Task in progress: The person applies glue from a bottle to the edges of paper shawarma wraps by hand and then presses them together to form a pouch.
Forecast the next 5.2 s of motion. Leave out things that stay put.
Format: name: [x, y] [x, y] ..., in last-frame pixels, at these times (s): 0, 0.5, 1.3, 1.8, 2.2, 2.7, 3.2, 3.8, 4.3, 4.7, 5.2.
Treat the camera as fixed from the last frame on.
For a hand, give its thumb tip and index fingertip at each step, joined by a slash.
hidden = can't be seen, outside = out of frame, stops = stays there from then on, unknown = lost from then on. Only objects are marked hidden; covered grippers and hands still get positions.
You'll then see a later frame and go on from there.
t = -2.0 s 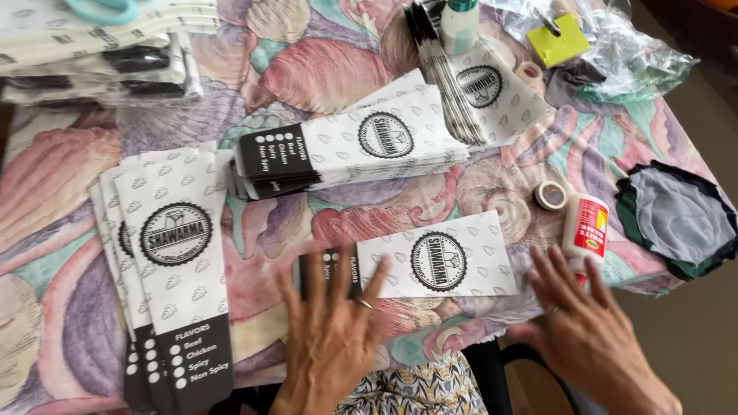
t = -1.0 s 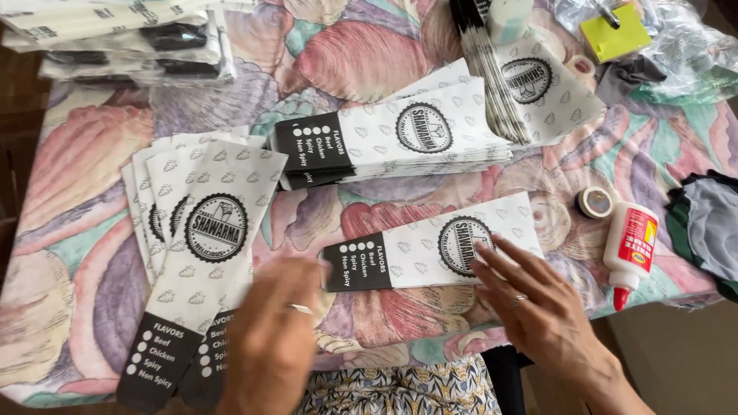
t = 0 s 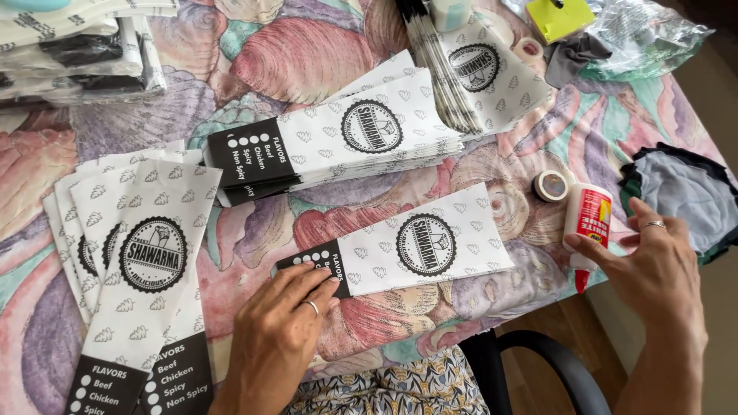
white glue bottle with red nozzle: [588, 226] [656, 252] [570, 268] [404, 291] [471, 267] [589, 216] [594, 224] stops
left hand: [328, 305]/[332, 286] [326, 281]/[329, 270] [325, 272]/[316, 266] [334, 264]/[323, 255] [331, 277]/[325, 264] [322, 311]/[335, 292] [335, 304]/[338, 296] [348, 316]/[341, 298] [335, 316]/[338, 294] [342, 304]/[335, 295] [460, 244]/[435, 198]
right hand: [574, 239]/[640, 201] [651, 268]/[656, 237] [562, 285]/[583, 269] [391, 323]/[411, 281] [483, 267]/[486, 261] [596, 214]/[609, 201] [477, 286]/[471, 275] [454, 282]/[463, 272] [474, 274]/[460, 197] [476, 277]/[462, 197] [479, 276]/[469, 189]

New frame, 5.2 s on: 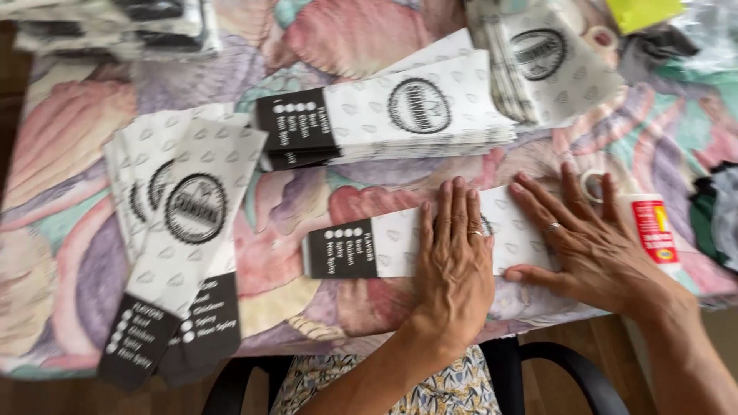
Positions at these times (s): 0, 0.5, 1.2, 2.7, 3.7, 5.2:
white glue bottle with red nozzle: [650, 233] [650, 233] [650, 233] [650, 233] [650, 233] [648, 282]
printed paper shawarma wrap: [427, 239] [427, 242] [427, 239] [184, 226] [163, 210] [163, 210]
printed paper shawarma wrap: [381, 112] [381, 112] [381, 112] [438, 231] [432, 246] [438, 242]
left hand: [494, 239]/[473, 189] [391, 273]/[338, 216] [381, 274]/[357, 215] [178, 244]/[162, 232] [363, 293]/[375, 279] [363, 263]/[361, 256]
right hand: [511, 275]/[512, 182] [512, 275]/[515, 180] [529, 256]/[533, 187] [496, 263]/[478, 247] [524, 285]/[516, 275] [622, 306]/[666, 271]

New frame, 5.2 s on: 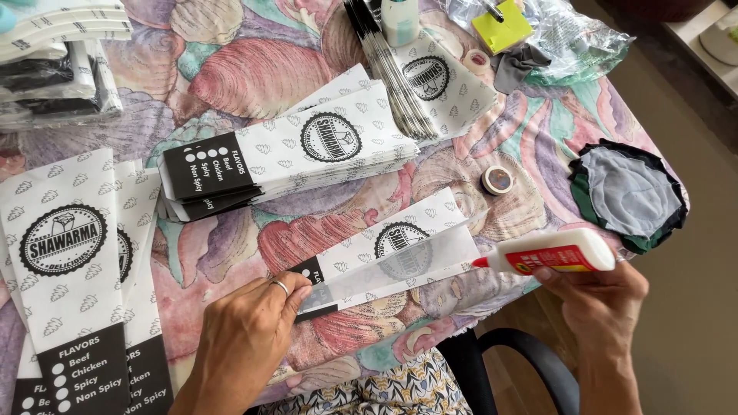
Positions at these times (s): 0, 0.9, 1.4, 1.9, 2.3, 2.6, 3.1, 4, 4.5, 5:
white glue bottle with red nozzle: [551, 254] [333, 313] [557, 219] [542, 212] stops
left hand: [306, 291]/[303, 285] [311, 283]/[308, 277] [318, 317]/[322, 307] [318, 311]/[321, 315] [320, 308]/[323, 311] [331, 305]/[319, 309] [333, 303]/[306, 300] [308, 312]/[269, 274] [300, 309]/[261, 275] [302, 308]/[265, 272]
right hand: [541, 278]/[566, 241] [331, 337]/[339, 296] [565, 214]/[566, 198] [468, 280]/[459, 268] [468, 276]/[464, 264] [459, 270]/[455, 260] [466, 269]/[440, 192] [470, 269]/[439, 193] [415, 260]/[411, 195] [437, 348]/[423, 258]

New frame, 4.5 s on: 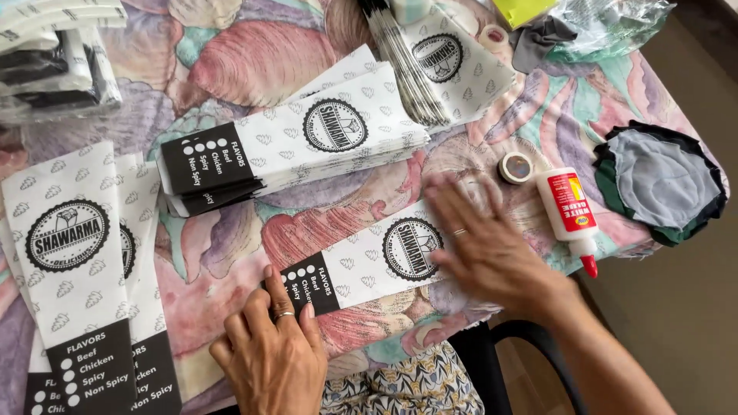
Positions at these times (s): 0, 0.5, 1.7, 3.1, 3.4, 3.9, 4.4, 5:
white glue bottle with red nozzle: [568, 209] [568, 209] [568, 209] [623, 214] [553, 238] [556, 241] [357, 304] [563, 224]
printed paper shawarma wrap: [378, 258] [380, 258] [80, 302] stops
printed paper shawarma wrap: [296, 136] [296, 136] [361, 255] [370, 244] [370, 242] [369, 243] [374, 240] [362, 260]
left hand: [308, 304]/[268, 270] [310, 303]/[271, 267] [136, 305]/[152, 295] [301, 278]/[295, 277] [300, 276]/[293, 275] [296, 273]/[291, 276] [304, 268]/[293, 269] [324, 314]/[323, 296]
right hand: [427, 254]/[423, 185] [450, 347]/[436, 253] [406, 288]/[386, 267] [628, 241]/[626, 186] [557, 260]/[586, 226] [556, 257]/[593, 236] [385, 319]/[406, 273] [576, 210]/[581, 207]

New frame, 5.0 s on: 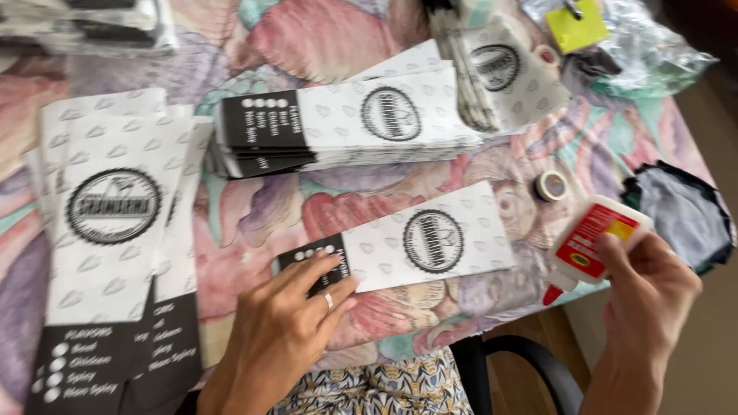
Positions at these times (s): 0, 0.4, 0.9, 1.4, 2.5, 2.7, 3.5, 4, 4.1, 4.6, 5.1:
white glue bottle with red nozzle: [596, 244] [596, 243] [596, 243] [596, 243] [596, 243] [596, 243] [596, 243] [596, 243] [596, 243] [588, 248] [569, 248]
printed paper shawarma wrap: [398, 250] [397, 246] [397, 247] [399, 249] [400, 248] [397, 254] [126, 251] stops
printed paper shawarma wrap: [348, 118] [348, 118] [348, 118] [348, 118] [348, 118] [348, 118] [395, 243] [388, 247] [388, 245] [389, 239] [391, 237]
left hand: [353, 298]/[355, 280] [346, 296]/[351, 288] [351, 293]/[353, 290] [351, 311]/[355, 287] [375, 309]/[348, 240] [398, 351]/[368, 259] [103, 295]/[39, 272] [352, 298]/[351, 293] [337, 294]/[351, 286] [326, 268]/[322, 260] [325, 266]/[318, 260]
right hand: [603, 234]/[607, 232] [499, 282]/[494, 266] [494, 274]/[496, 264] [481, 273]/[464, 188] [505, 264]/[488, 182] [537, 250]/[508, 163] [445, 262]/[424, 245] [481, 273]/[467, 255] [484, 268]/[470, 252] [587, 249]/[586, 227] [554, 270]/[591, 232]

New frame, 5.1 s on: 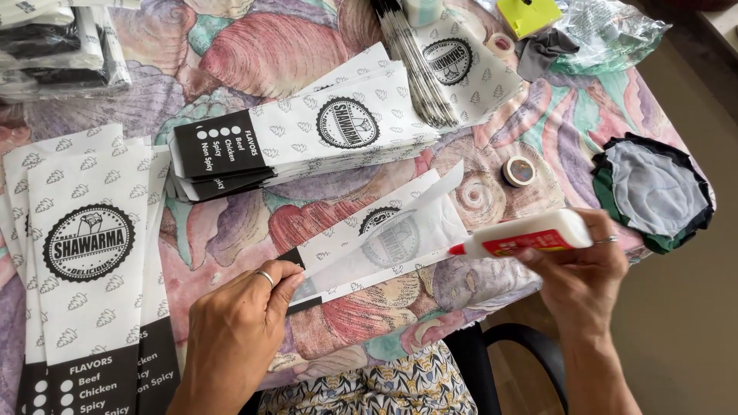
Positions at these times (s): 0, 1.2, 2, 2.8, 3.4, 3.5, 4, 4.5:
white glue bottle with red nozzle: [530, 237] [476, 253] [533, 218] stops
printed paper shawarma wrap: [363, 244] [355, 253] [355, 255] [356, 255] [364, 253] [362, 254] [358, 254] [355, 260]
left hand: [299, 281]/[292, 276] [314, 300]/[309, 285] [315, 314]/[311, 307] [320, 322]/[317, 303] [414, 247]/[373, 202] [393, 261]/[347, 218] [319, 298]/[256, 251] [336, 315]/[313, 268]
right hand: [526, 260]/[558, 218] [497, 255]/[506, 237] [446, 271]/[436, 259] [429, 257]/[400, 199] [444, 263]/[415, 183] [447, 261]/[417, 181] [420, 316]/[392, 206] [483, 261]/[493, 187]

